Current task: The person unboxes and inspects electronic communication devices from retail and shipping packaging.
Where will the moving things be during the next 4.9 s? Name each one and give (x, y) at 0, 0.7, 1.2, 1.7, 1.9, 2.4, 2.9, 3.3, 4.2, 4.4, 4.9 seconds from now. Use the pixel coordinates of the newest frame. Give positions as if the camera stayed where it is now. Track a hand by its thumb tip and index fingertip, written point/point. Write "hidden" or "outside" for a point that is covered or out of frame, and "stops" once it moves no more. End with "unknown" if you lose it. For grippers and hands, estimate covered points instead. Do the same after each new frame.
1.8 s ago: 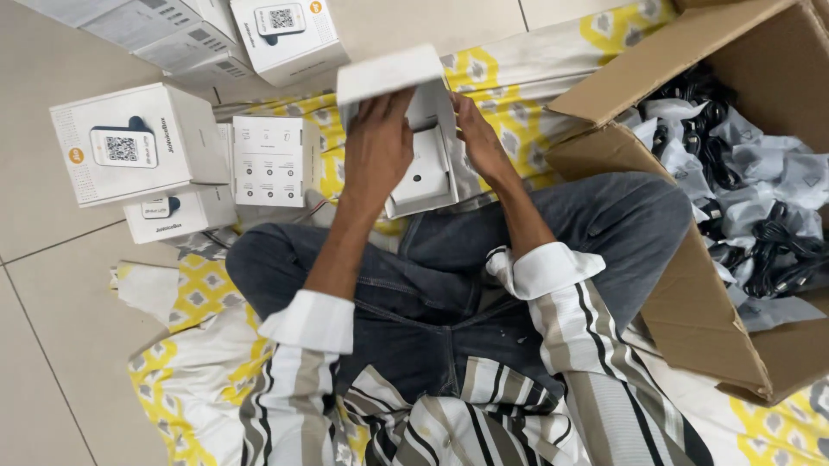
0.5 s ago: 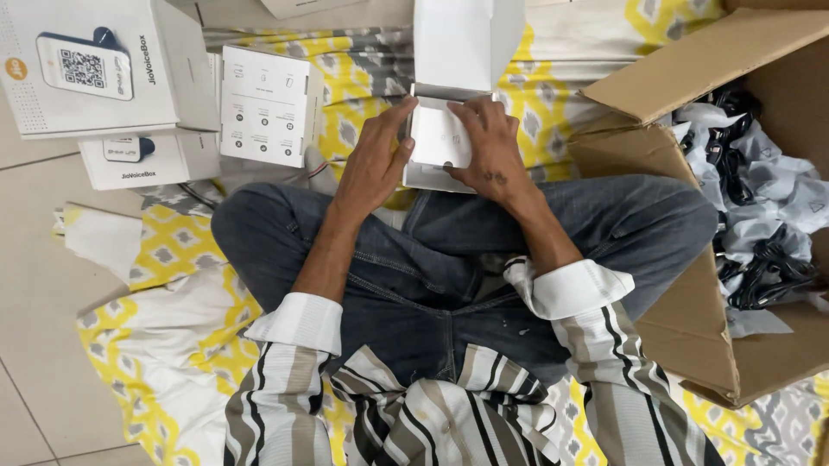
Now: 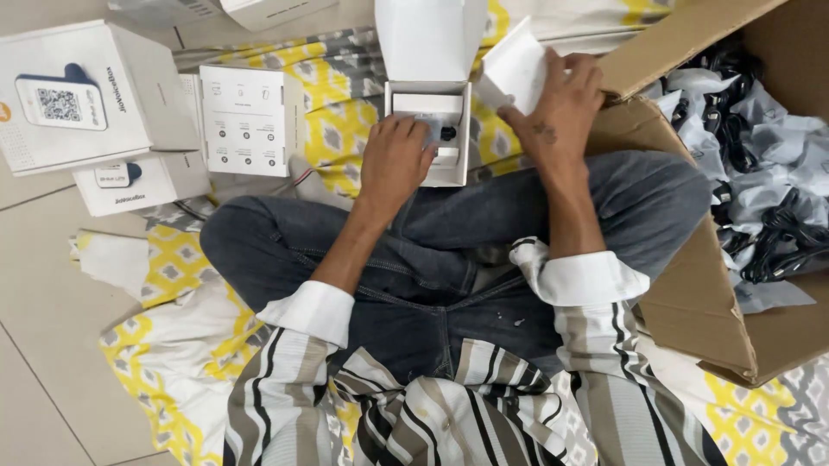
white JioVoiceBox retail box: (427, 127) (445, 136) (445, 136) (445, 136) (445, 136) (445, 136) (445, 136) (460, 146) (445, 143) stops
white cardboard insert: (513, 71) (514, 96) (514, 96) (514, 96) (514, 96) (535, 84) (544, 79) (538, 153) (553, 127) (499, 192) (492, 131)
adapter in translucent wrap: (425, 128) (339, 187) (367, 141) (811, 189) (820, 167) hidden hidden hidden hidden hidden hidden
coiled black cable: (448, 133) (394, 129) (435, 114) (826, 239) (804, 222) hidden hidden hidden hidden hidden hidden
left hand: (432, 144)/(422, 132) (344, 200)/(334, 179) (380, 164)/(364, 139) (804, 206)/(809, 161) (797, 195)/(808, 132) (442, 168)/(438, 142) (413, 150)/(419, 131) (431, 148)/(430, 127) (432, 153)/(447, 124) (464, 179)/(483, 141) (461, 158)/(444, 131)
right hand: (502, 112)/(551, 51) (404, 138)/(407, 132) (445, 137)/(447, 134) (811, 248)/(790, 239) (798, 242)/(817, 238) (568, 125)/(600, 75) (543, 129)/(555, 61) (538, 155)/(542, 115) (552, 175)/(580, 93) (532, 192)/(521, 125) (503, 157)/(506, 132)

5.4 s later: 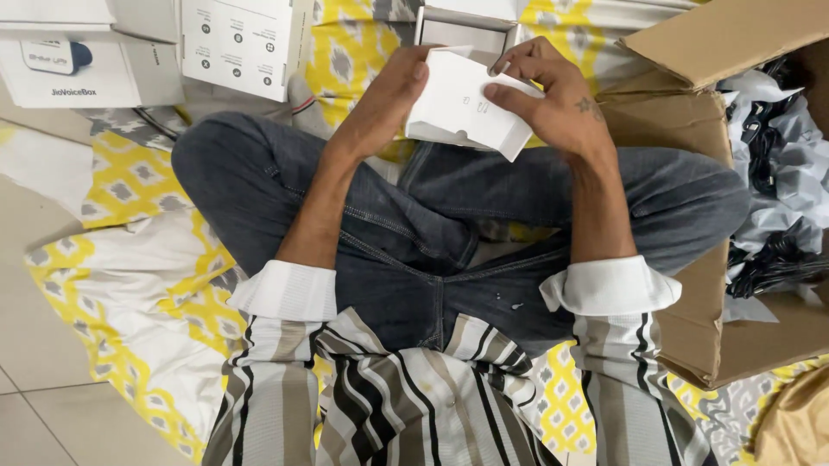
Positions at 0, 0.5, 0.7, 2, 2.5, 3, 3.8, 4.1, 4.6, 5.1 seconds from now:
white JioVoiceBox retail box: (466, 41) (466, 41) (466, 41) (461, 68) (455, 64) (454, 42) (464, 48) (488, 55) (470, 69) (458, 62)
white cardboard insert: (471, 104) (465, 91) (461, 86) (458, 90) (457, 91) (461, 86) (454, 76) (464, 69) (450, 84) (443, 58)
left hand: (423, 72)/(441, 51) (422, 44)/(425, 38) (421, 38)/(420, 37) (438, 51)/(415, 46) (440, 55)/(422, 28) (442, 24)/(428, 27) (437, 23)/(441, 11) (448, 10)/outside (418, 39)/outside (419, 43)/outside
right hand: (489, 95)/(499, 88) (483, 63)/(492, 62) (483, 58)/(488, 58) (479, 129)/(484, 60) (481, 122)/(499, 61) (471, 126)/(493, 64) (477, 109)/(500, 54) (481, 105)/(512, 54) (465, 136)/(499, 22) (454, 95)/(477, 46)

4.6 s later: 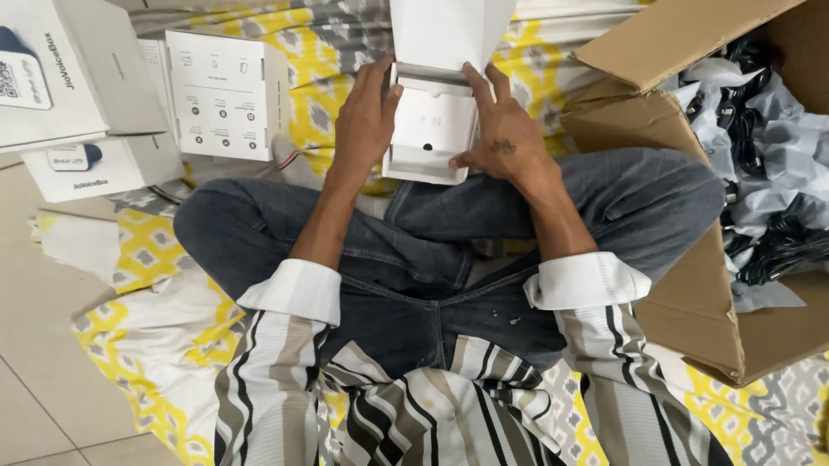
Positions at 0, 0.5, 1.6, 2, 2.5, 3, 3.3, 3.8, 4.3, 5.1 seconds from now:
white JioVoiceBox retail box: (431, 114) (425, 109) (445, 114) (452, 117) (423, 147) (419, 110) (428, 104) (422, 110) outside hidden
white cardboard insert: (431, 123) (422, 101) hidden hidden hidden hidden hidden hidden hidden hidden
left hand: (397, 88)/(385, 52) (399, 92)/(375, 55) (416, 117)/(394, 64) (406, 119)/(399, 76) (373, 147)/(372, 99) (389, 90)/(372, 59) (396, 84)/(373, 47) (400, 100)/(357, 57) outside (116, 410)/(115, 396)
right hand: (455, 166)/(467, 62) (438, 132)/(451, 86) (470, 143)/(484, 66) (472, 147)/(488, 66) (505, 153)/(483, 104) (454, 86)/(477, 48) (446, 86)/(471, 38) (443, 95)/(459, 50) (12, 330)/outside (78, 367)/(56, 326)

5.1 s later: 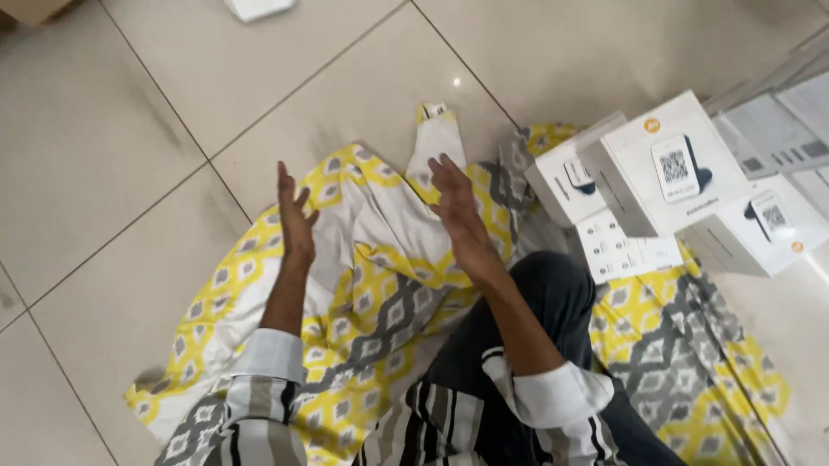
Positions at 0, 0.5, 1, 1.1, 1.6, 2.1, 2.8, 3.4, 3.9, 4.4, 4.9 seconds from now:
white JioVoiceBox retail box: (762, 228) (762, 228) (770, 263) (772, 270) (781, 307) (656, 326) (660, 325) (669, 337) (684, 352) (679, 333) (696, 361)
left hand: (286, 182)/(280, 165) (783, 298)/(817, 260) outside/(827, 129) outside (785, 317)/(744, 266) (675, 327)/(657, 307) (658, 329)/(624, 317) (695, 338)/(683, 295) (708, 364)/(693, 307) (666, 340)/(632, 334) (644, 382)/(639, 377)
right hand: (437, 208)/(440, 165) (796, 363)/(787, 325) unknown

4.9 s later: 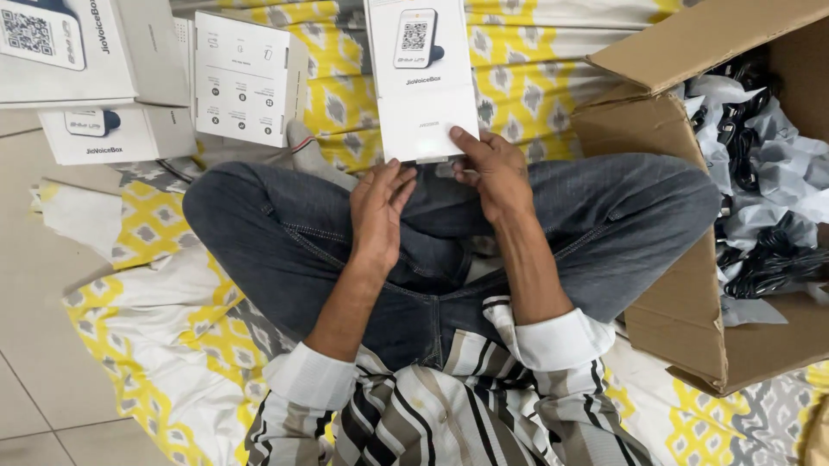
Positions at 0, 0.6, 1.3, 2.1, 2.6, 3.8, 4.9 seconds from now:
white JioVoiceBox retail box: (422, 75) (429, 69) (403, 67) (423, 65) (440, 54) stops
white cardboard insert: hidden hidden (395, 71) (564, 104) (555, 89) stops
adapter in translucent wrap: hidden hidden hidden (415, 51) (352, 138) (229, 275) hidden
coiled black cable: hidden hidden hidden (449, 60) (413, 63) hidden hidden
left hand: (391, 167)/(394, 163) (390, 102)/(361, 65) (365, 99)/(353, 41) (444, 69)/(421, 35) (334, 166)/(351, 131) (228, 325)/(214, 288) (712, 96)/(729, 80)
right hand: (456, 132)/(456, 138) (468, 133)/(480, 93) (423, 97)/(406, 24) (487, 82)/(504, 43) (426, 61)/(423, 53) (260, 280)/(253, 256) (788, 131)/outside

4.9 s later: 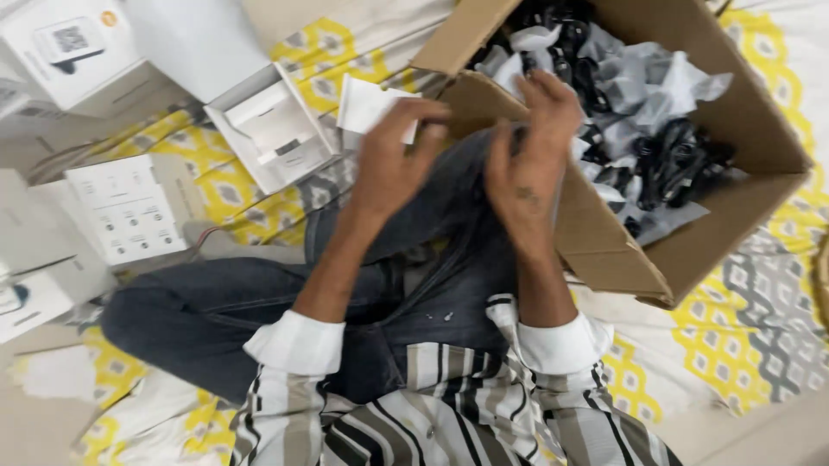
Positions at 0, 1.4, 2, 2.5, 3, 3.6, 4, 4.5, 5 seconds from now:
white JioVoiceBox retail box: (272, 127) (271, 148) (270, 151) (276, 156) (264, 163) (277, 164) (280, 161) (283, 162) (290, 166)
white cardboard insert: (373, 110) (258, 157) (255, 159) (269, 161) (256, 172) (271, 173) (273, 164) (274, 164) (281, 164)
left hand: (438, 126)/(442, 112) (239, 204)/(212, 170) (259, 207)/(214, 174) (270, 200)/(214, 159) (246, 203)/(209, 167) (232, 194)/(218, 159) (229, 165)/(225, 140) (244, 165)/(231, 140) (238, 156)/(204, 134)
right hand: (506, 124)/(518, 79) (274, 194)/(207, 133) (267, 201)/(209, 143) (269, 175)/(284, 103) (280, 193)/(256, 145) (287, 183)/(281, 135) (285, 170)/(286, 124) (284, 166)/(287, 123) (309, 193)/(285, 114)

